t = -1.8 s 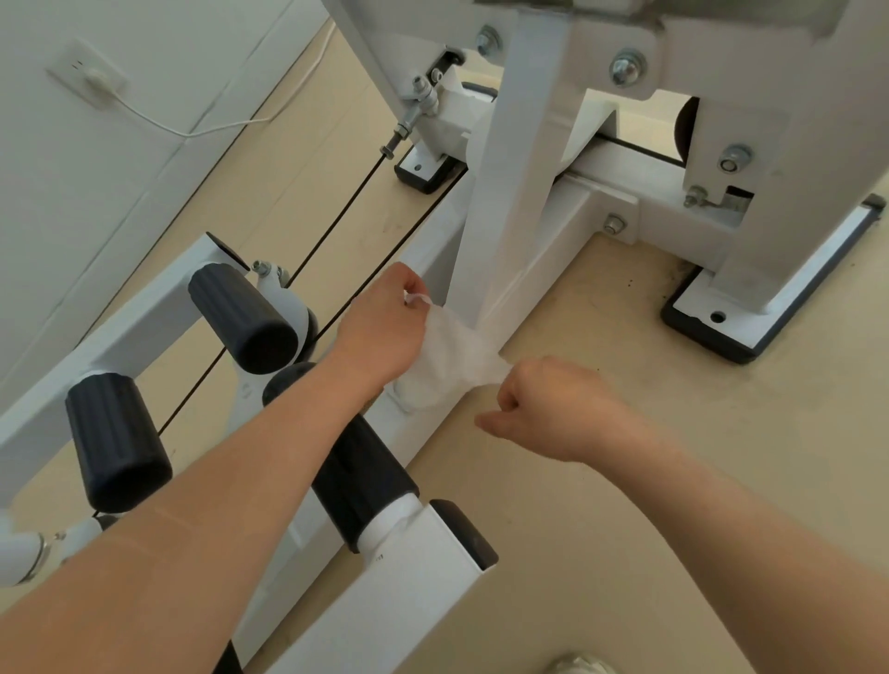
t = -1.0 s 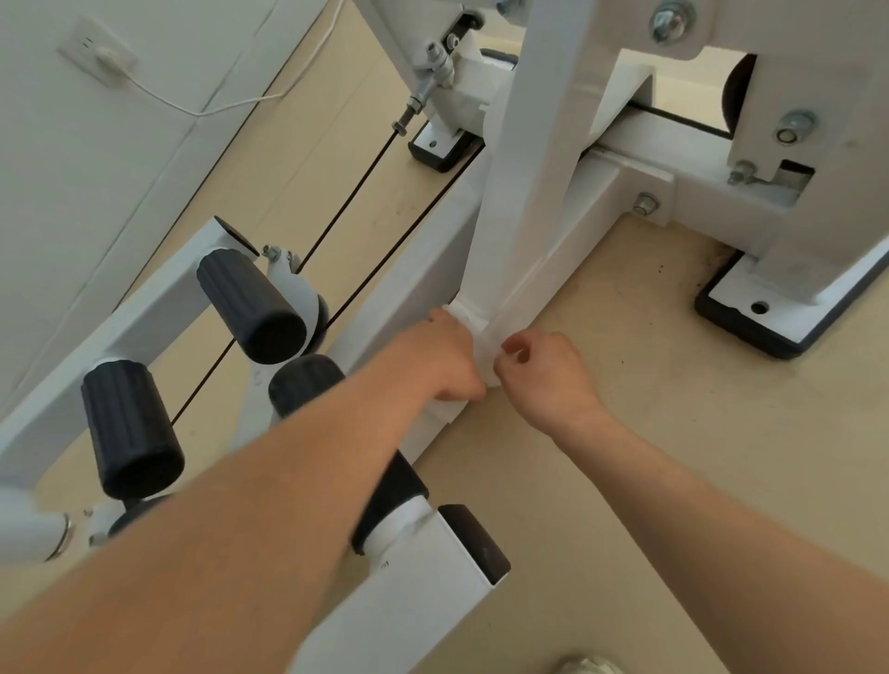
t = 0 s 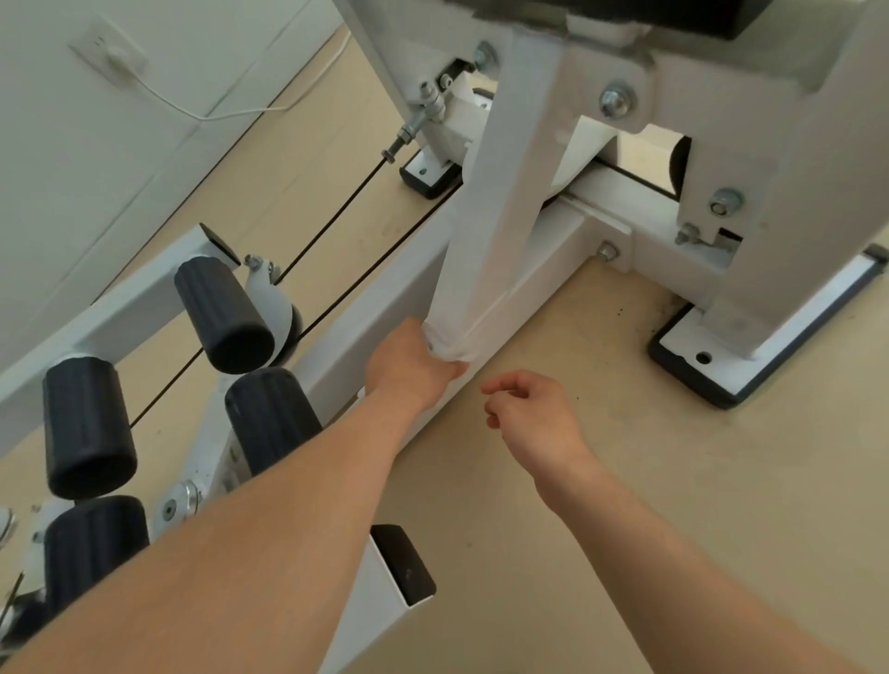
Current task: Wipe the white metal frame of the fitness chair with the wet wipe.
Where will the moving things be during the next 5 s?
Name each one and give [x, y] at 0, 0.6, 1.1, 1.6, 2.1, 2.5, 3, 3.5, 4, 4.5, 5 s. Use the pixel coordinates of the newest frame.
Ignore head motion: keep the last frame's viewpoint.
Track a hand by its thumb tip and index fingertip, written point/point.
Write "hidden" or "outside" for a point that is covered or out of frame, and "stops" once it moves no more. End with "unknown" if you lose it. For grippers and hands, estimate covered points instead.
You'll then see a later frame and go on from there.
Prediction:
white wet wipe: [442, 343] [476, 182] [488, 152] [507, 127] [540, 232] [567, 257] [527, 317] [529, 308] [627, 249] [649, 276] [674, 257]
left hand: [474, 352]/[432, 331] [518, 194]/[457, 114] [504, 156]/[496, 132] [526, 209]/[516, 140] [513, 304]/[554, 256] [540, 314]/[581, 268] [491, 372]/[533, 340] [498, 347]/[528, 325] [594, 243]/[613, 238] [639, 242]/[639, 247] [703, 280]/[729, 282]
right hand: [499, 399]/[477, 389] [500, 320]/[478, 230] [506, 286]/[496, 205] [508, 299]/[527, 176] [527, 349]/[549, 253] [556, 377]/[577, 297] [582, 424]/[584, 369] [626, 384]/[613, 360] [778, 352]/[795, 302] [746, 357]/[780, 308] [772, 360]/[795, 306]

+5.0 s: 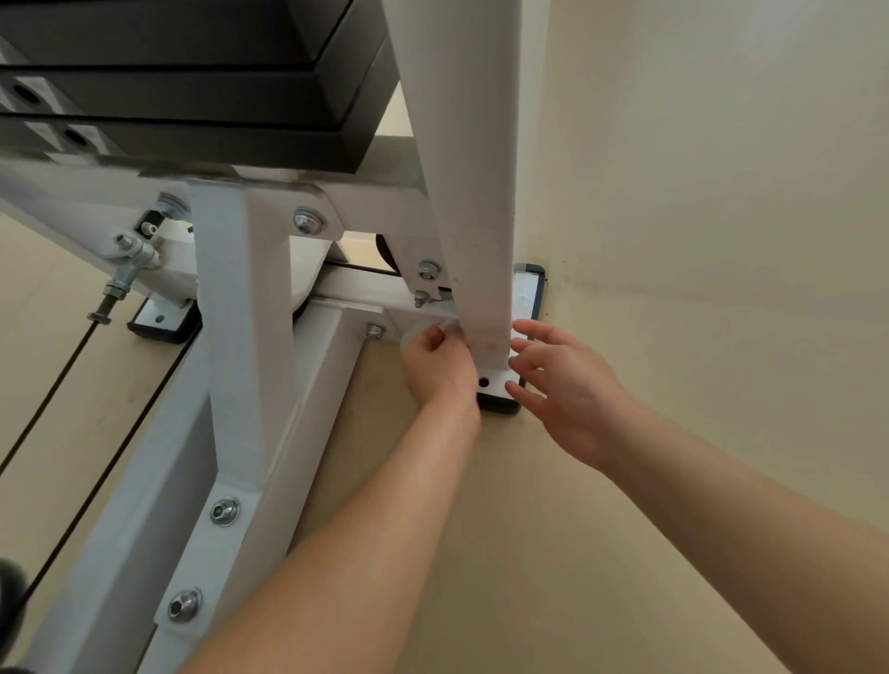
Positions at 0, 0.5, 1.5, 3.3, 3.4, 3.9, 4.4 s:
white wet wipe: [421, 322] [430, 337] [593, 353] [538, 231] [542, 228] [537, 248] [534, 265]
left hand: [449, 331]/[465, 326] [459, 354]/[469, 361] [490, 319]/[504, 305] [568, 301]/[541, 256] [565, 291]/[530, 247] [531, 261]/[529, 216] [544, 246]/[562, 175]
right hand: [514, 370]/[507, 327] [516, 372]/[504, 325] [596, 307]/[594, 343] [489, 333]/[478, 276] [504, 338]/[492, 268] [541, 253]/[537, 206] [494, 309]/[543, 249]

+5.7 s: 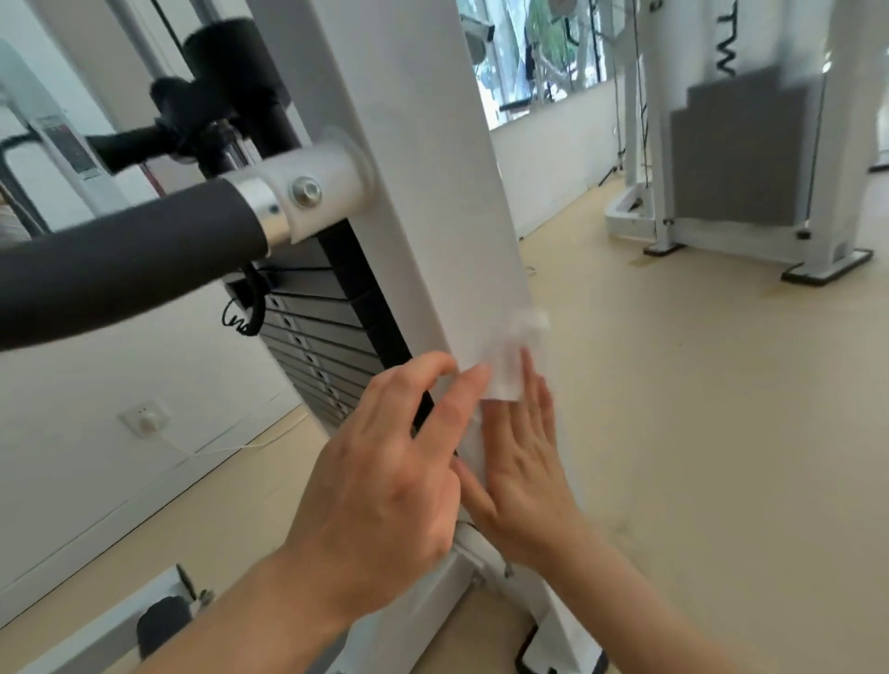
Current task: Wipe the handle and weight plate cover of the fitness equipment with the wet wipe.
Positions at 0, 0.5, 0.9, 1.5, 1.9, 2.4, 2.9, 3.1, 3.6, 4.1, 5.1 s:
white wet wipe: [510, 354] [461, 290] [428, 326] [546, 433] [538, 412] [483, 450] [556, 523] [553, 522] [588, 547] [582, 506] [517, 238]
left hand: [430, 441]/[467, 360] [395, 375]/[439, 317] [338, 375]/[372, 386] [459, 460]/[462, 451] [477, 507]/[480, 499] [507, 449]/[443, 422] [561, 546]/[493, 522] [558, 542]/[487, 514] [578, 637]/[577, 569] [513, 624]/[544, 569] [424, 323]/[457, 291]
right hand: [443, 434]/[470, 350] [460, 321]/[462, 251] [435, 385]/[412, 341] [499, 503]/[467, 494] [490, 490]/[496, 495] [519, 474]/[513, 476] [552, 555]/[543, 530] [545, 554]/[539, 502] [526, 587]/[575, 539] [521, 558]/[572, 504] [432, 352]/[478, 272]

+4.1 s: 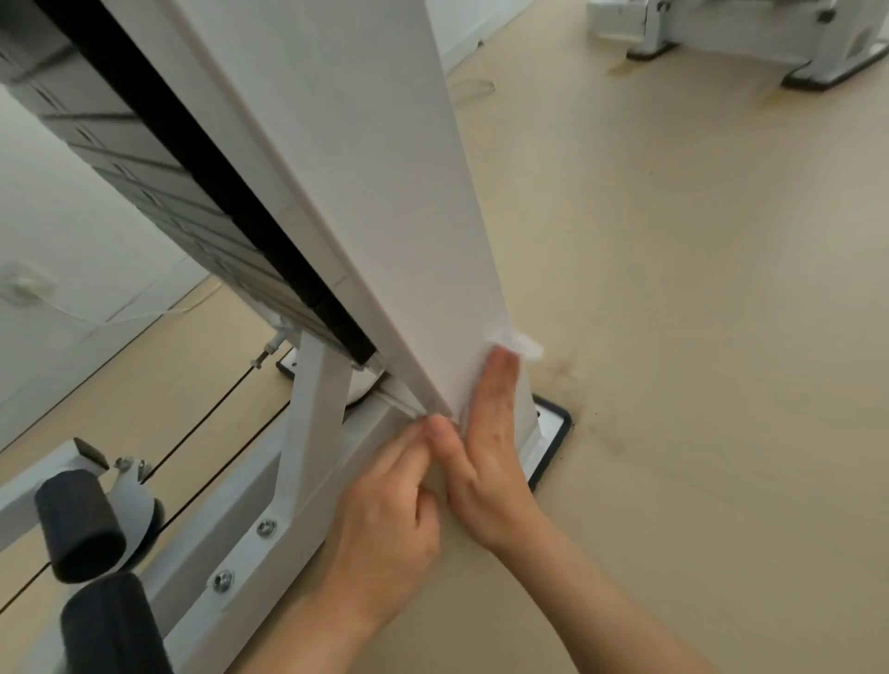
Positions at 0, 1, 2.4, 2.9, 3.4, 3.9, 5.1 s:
white wet wipe: [511, 347] outside hidden hidden [415, 194] [531, 342] [532, 223]
right hand: [431, 411]/[501, 346] [133, 26]/outside unknown

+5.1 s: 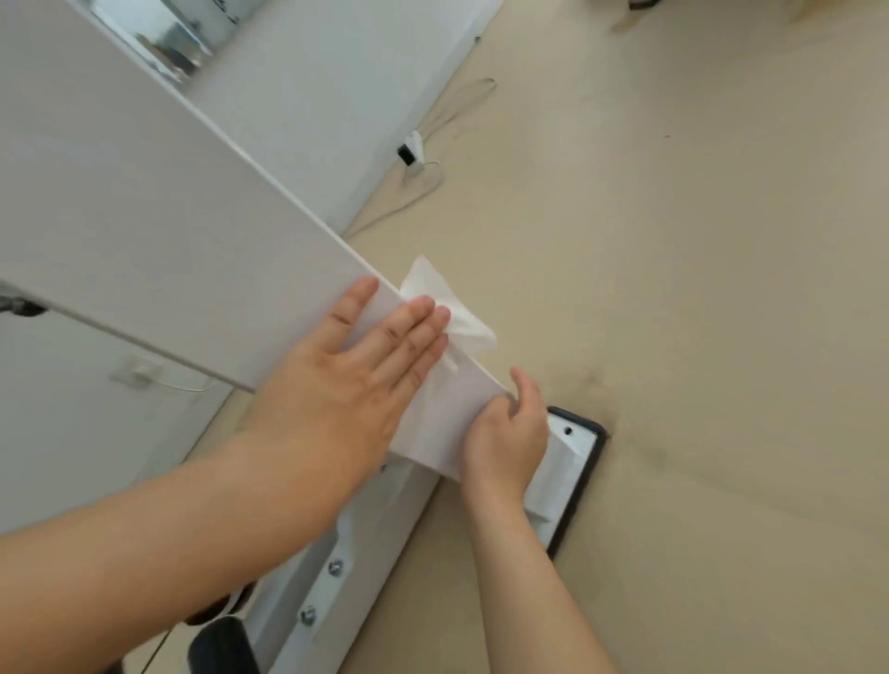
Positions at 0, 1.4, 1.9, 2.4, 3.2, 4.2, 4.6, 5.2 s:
white wet wipe: [444, 313] outside hidden hidden hidden hidden hidden hidden
right hand: [507, 396]/[513, 359] outside unknown

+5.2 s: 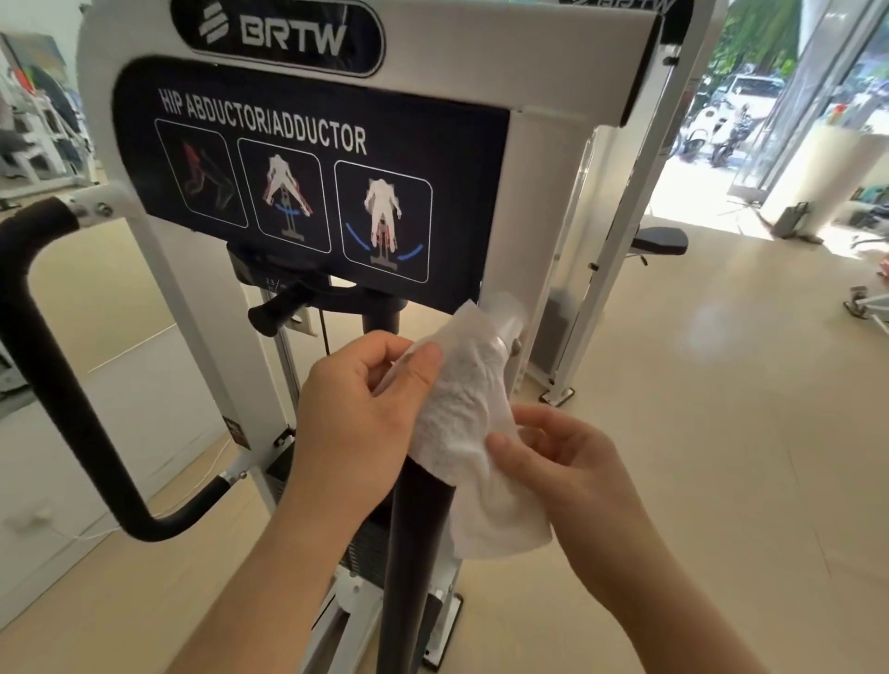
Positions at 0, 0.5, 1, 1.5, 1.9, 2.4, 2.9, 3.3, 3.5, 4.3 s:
white wet wipe: [469, 428] [507, 370] [504, 372] [488, 476] [472, 478] [440, 558] [448, 530] [413, 566] [411, 597] [400, 640]
left hand: [436, 338]/[436, 362] [539, 361]/[473, 325] [497, 374]/[461, 342] [441, 480]/[409, 462] [451, 452]/[407, 406] [411, 582]/[396, 581] [408, 515]/[381, 525] [382, 558]/[393, 578] [379, 575]/[387, 595] [369, 617]/[376, 643]
right hand: [493, 435]/[484, 415] [521, 390]/[512, 379] [497, 406]/[507, 383] [509, 469]/[511, 461] [469, 478]/[477, 490] [451, 514]/[458, 527] [466, 452]/[459, 460] [401, 519]/[405, 531] [411, 548]/[404, 564] [425, 607]/[409, 632]

